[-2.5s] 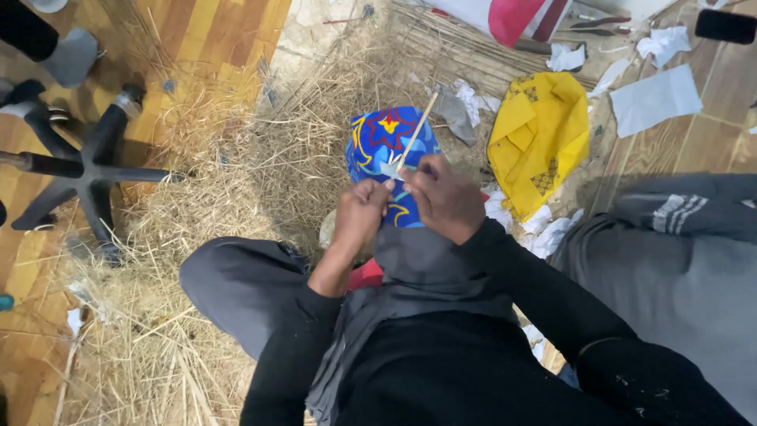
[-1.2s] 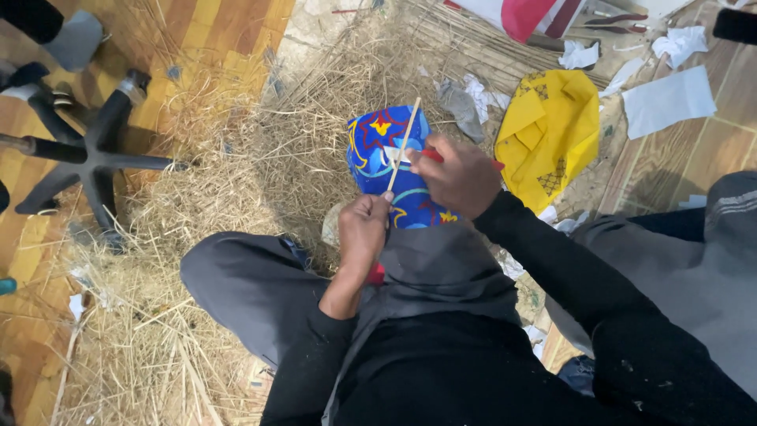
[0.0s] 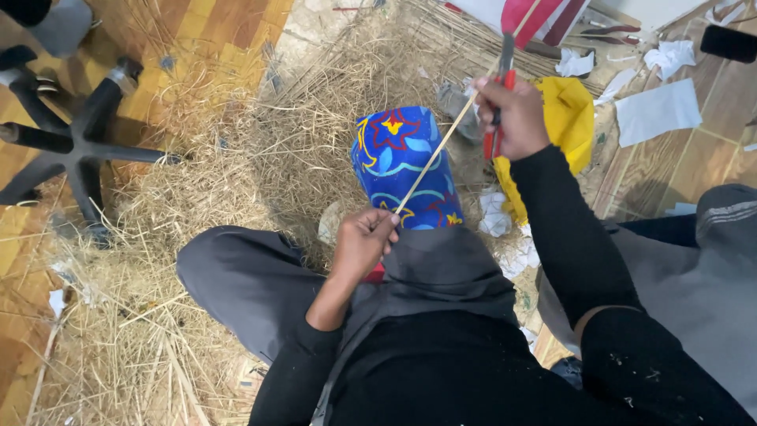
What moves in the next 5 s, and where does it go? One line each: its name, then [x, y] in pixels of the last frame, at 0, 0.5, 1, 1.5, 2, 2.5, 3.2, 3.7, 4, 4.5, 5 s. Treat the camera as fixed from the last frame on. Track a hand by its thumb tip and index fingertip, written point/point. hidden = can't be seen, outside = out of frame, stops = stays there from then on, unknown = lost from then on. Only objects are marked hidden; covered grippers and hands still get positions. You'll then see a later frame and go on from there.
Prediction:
thin bamboo stick: [455, 124] [451, 102] [451, 98] [447, 104] [398, 175] [461, 121] [441, 113] [431, 129] [426, 135] [417, 147] [411, 162]
red utility knife: [500, 97] [454, 140] [436, 192] [453, 169] [513, 108] [460, 171] [438, 192] [438, 188] [445, 172] [448, 166] [450, 168]
left hand: [392, 218]/[397, 222] [396, 202]/[401, 210] [395, 203]/[399, 216] [395, 206]/[399, 217] [383, 213]/[391, 217] [400, 217]/[404, 214] [394, 197]/[396, 198] [393, 194]/[395, 198] [391, 194]/[393, 200] [390, 198]/[392, 205] [383, 208]/[381, 217]
right hand: [480, 78]/[480, 87] [448, 136]/[453, 111] [418, 194]/[415, 192] [434, 169]/[429, 168] [502, 108]/[500, 114] [432, 160]/[436, 168] [420, 195]/[409, 185] [420, 188]/[408, 183] [429, 178]/[434, 179] [429, 169]/[436, 168] [431, 169]/[428, 163]

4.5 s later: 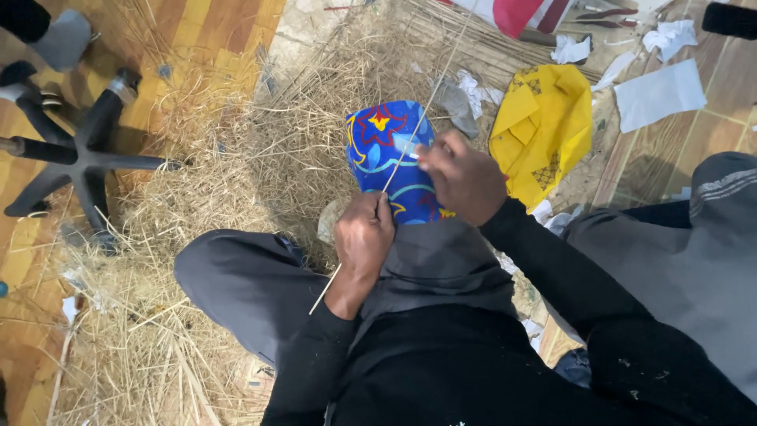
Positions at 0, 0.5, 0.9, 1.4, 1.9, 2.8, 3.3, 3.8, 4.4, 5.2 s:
thin bamboo stick: [409, 142] [403, 156] [397, 164] [389, 178] [384, 186] [370, 203] [368, 209] [376, 198] [361, 219] [351, 231]
red utility knife: [440, 160] [442, 162] [427, 183] [430, 183] [444, 156] [452, 147] [437, 161] [429, 175] [443, 156] [455, 149]
left hand: [384, 194]/[386, 201] [377, 204]/[375, 214] [389, 184]/[390, 189] [377, 204]/[376, 208] [368, 215]/[366, 217] [368, 213]/[364, 217] [358, 225]/[329, 232] [379, 200]/[382, 202] [366, 214]/[372, 216] [378, 197]/[378, 202]
right hand: [421, 163]/[428, 163] [423, 163]/[421, 157] [408, 184]/[410, 187] [412, 188]/[415, 189] [424, 157]/[424, 152] [429, 150]/[430, 149] [418, 164]/[411, 153] [410, 179]/[399, 169] [426, 160]/[429, 161] [435, 149]/[434, 146]

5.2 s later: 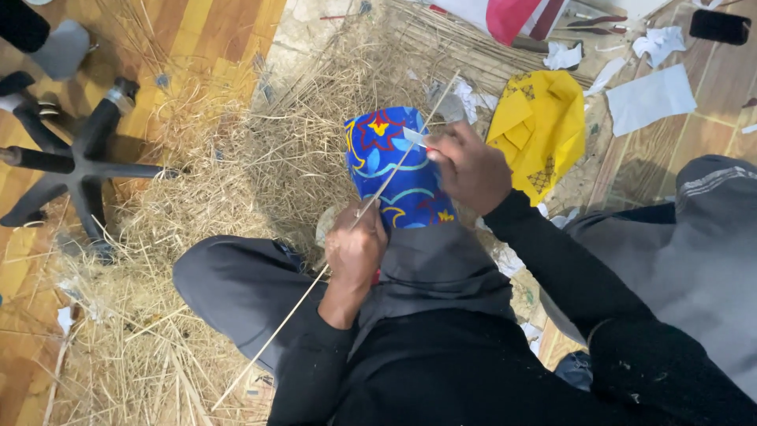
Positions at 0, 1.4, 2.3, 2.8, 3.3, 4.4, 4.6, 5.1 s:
thin bamboo stick: [349, 234] [333, 276] [429, 175] [424, 164] [432, 148] [417, 159] stops
red utility knife: [452, 153] [452, 172] [510, 131] [475, 152] [439, 193] [448, 173] [437, 195] [439, 179]
left hand: [375, 200]/[376, 205] [392, 208]/[397, 211] [367, 236]/[365, 237] [380, 221]/[379, 222] [398, 191]/[399, 202] [383, 206]/[380, 216] stops
right hand: [433, 152]/[431, 150] [430, 155]/[425, 158] [507, 102]/[500, 106] [460, 145]/[463, 136] [423, 197]/[413, 185] [429, 178]/[433, 175] [422, 198]/[414, 199] [423, 183]/[410, 168]

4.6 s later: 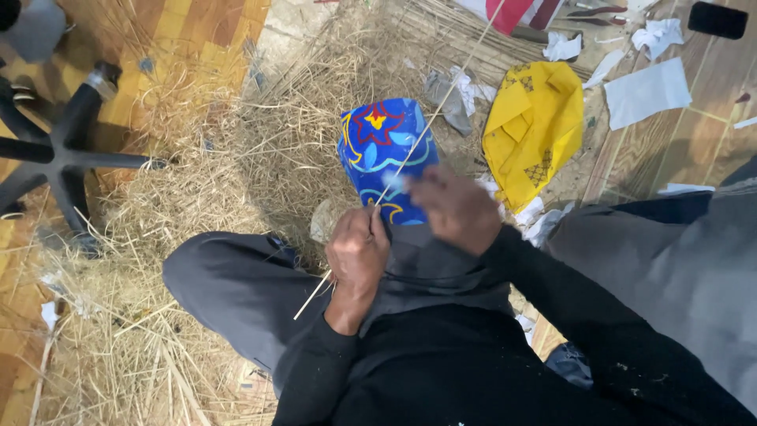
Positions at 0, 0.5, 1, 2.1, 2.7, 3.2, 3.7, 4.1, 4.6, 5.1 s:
thin bamboo stick: [408, 157] [407, 158] [406, 160] [400, 168] [391, 177] [382, 198] [364, 222] [358, 233] [349, 242] [345, 233]
red utility knife: [432, 192] [434, 176] [425, 196] [433, 173] [428, 179] [436, 170] [439, 163] [439, 166] [431, 190] [495, 95]
left hand: [377, 205]/[373, 214] [378, 206]/[375, 209] [380, 201]/[380, 208] [378, 204]/[376, 211] [364, 216]/[357, 224] [374, 211]/[371, 216] [384, 202]/[375, 213] [376, 206]/[376, 216] [368, 217]/[366, 219] [353, 227]/[353, 227]
right hand: [417, 195]/[408, 196] [417, 180]/[404, 165] [404, 197]/[406, 194] [420, 179]/[412, 171] [410, 187]/[397, 173] [419, 177]/[413, 167] [426, 167]/[417, 155] [421, 174]/[413, 163] [412, 199]/[412, 193] [487, 94]/[487, 85]

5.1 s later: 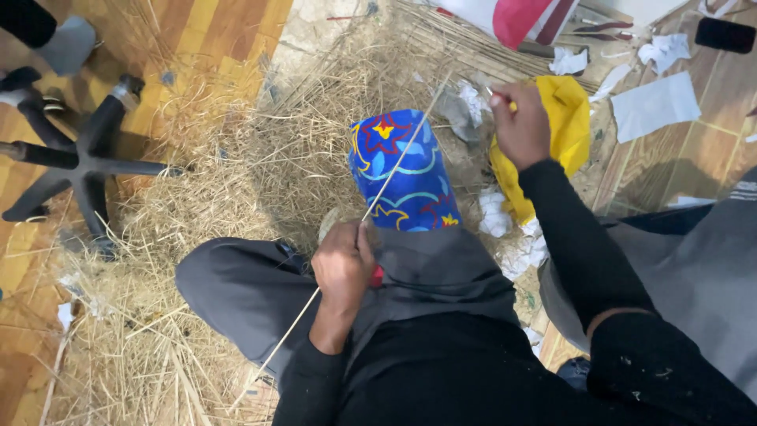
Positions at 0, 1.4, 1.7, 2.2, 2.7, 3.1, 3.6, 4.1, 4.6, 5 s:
thin bamboo stick: [355, 233] [440, 106] [446, 97] [434, 102] [436, 101] [430, 106] [428, 106] [424, 109] [421, 115] [418, 124]
red utility knife: [504, 104] [457, 145] [439, 194] [436, 194] [457, 184] [436, 193] [429, 199] [440, 175] [446, 159] [442, 155]
left hand: [362, 227]/[362, 227] [386, 213]/[392, 217] [395, 205]/[401, 207] [395, 204]/[399, 205] [400, 201]/[401, 199] [395, 206]/[399, 207] [393, 208]/[397, 212] [393, 213]/[397, 217] [389, 222]/[393, 227] [387, 229]/[392, 232]
right hand: [496, 103]/[496, 94] [453, 142]/[454, 128] [421, 198]/[410, 193] [425, 196]/[409, 188] [446, 182]/[436, 169] [422, 198]/[408, 186] [415, 205]/[405, 197] [425, 179]/[410, 171] [436, 166]/[426, 164] [427, 159]/[420, 156]

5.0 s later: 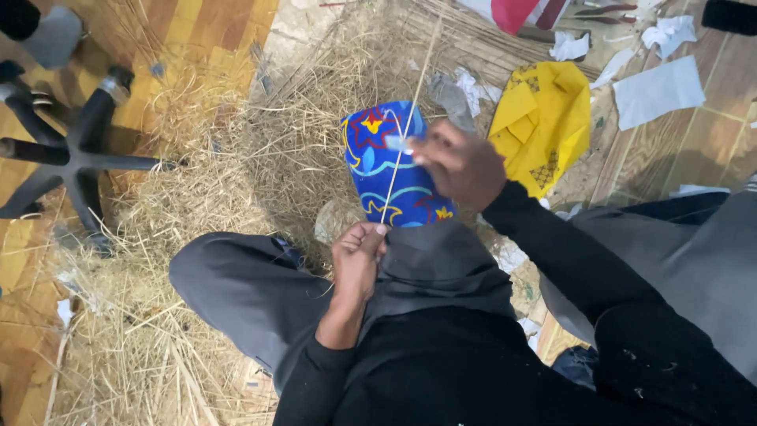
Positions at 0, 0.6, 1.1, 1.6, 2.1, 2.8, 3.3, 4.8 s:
thin bamboo stick: [410, 118] [408, 125] [398, 146] [396, 163] [389, 188] [383, 207] [379, 220] [375, 232]
red utility knife: [435, 151] [445, 137] [422, 172] [436, 155] [446, 143] [434, 171] [429, 178] [426, 197]
left hand: [382, 228]/[386, 230] [380, 233]/[383, 236] [385, 186]/[384, 193] [379, 211]/[379, 223] [375, 229]/[373, 245] [383, 207]/[381, 216] [380, 219]/[378, 231] [379, 220]/[377, 237]
right hand: [420, 156]/[413, 153] [426, 144]/[423, 135] [406, 174]/[391, 163] [423, 158]/[410, 154] [430, 148]/[433, 148] [419, 170]/[413, 168] [417, 179]/[406, 177] [406, 199]/[397, 194]

